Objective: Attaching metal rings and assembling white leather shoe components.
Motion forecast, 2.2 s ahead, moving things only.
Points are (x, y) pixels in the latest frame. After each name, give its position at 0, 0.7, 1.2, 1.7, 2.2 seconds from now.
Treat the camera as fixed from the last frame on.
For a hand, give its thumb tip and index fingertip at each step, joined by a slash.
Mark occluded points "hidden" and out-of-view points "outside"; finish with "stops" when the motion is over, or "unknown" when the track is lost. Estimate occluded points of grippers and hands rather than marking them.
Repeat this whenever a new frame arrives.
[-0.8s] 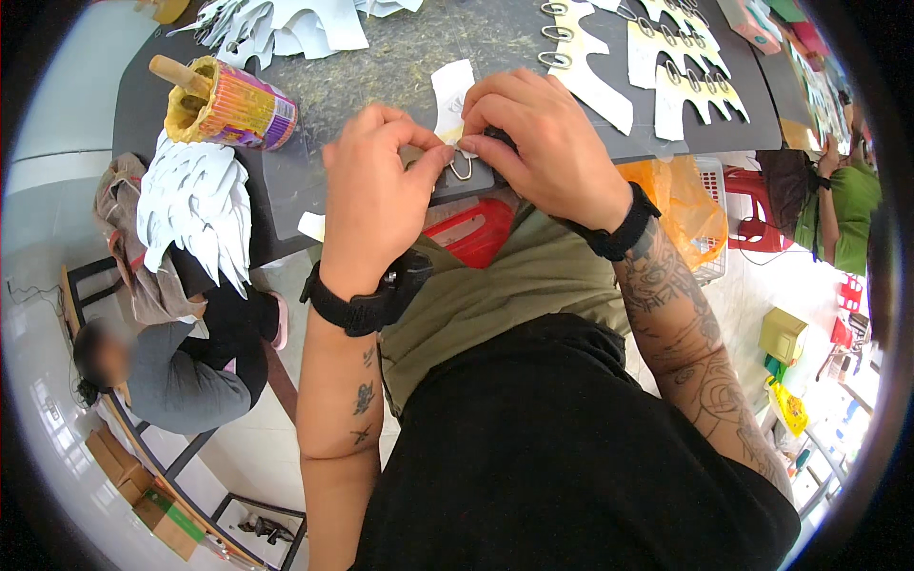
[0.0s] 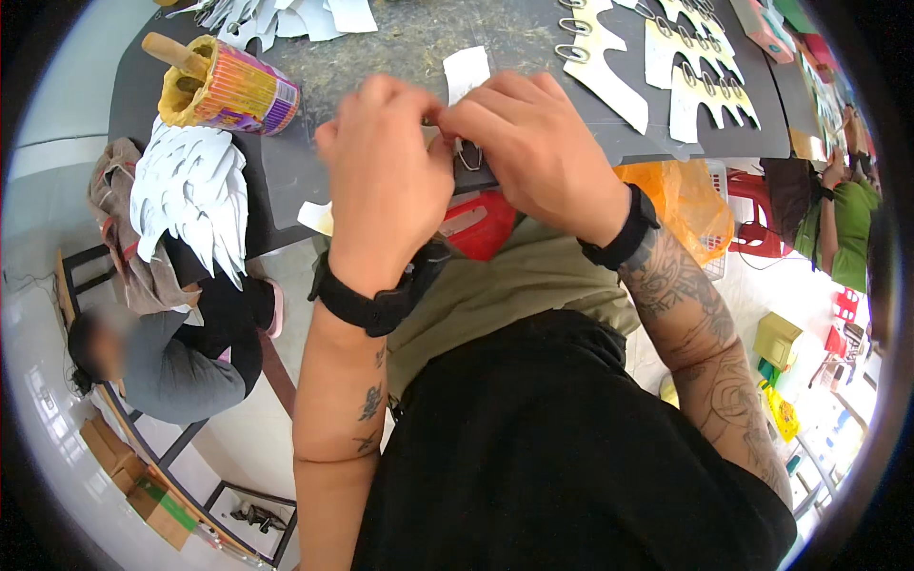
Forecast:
white leather shoe piece with metal rings: (463, 103) (464, 126) (430, 168) (462, 230) (469, 229)
left hand: (436, 134)/(430, 127) (471, 193)/(449, 143) (439, 210)/(407, 164) (470, 278)/(470, 248) (476, 280)/(480, 250)
right hand: (483, 142)/(467, 122) (514, 171)/(514, 137) (462, 171)/(482, 156) (480, 233)/(475, 185) (489, 219)/(498, 236)

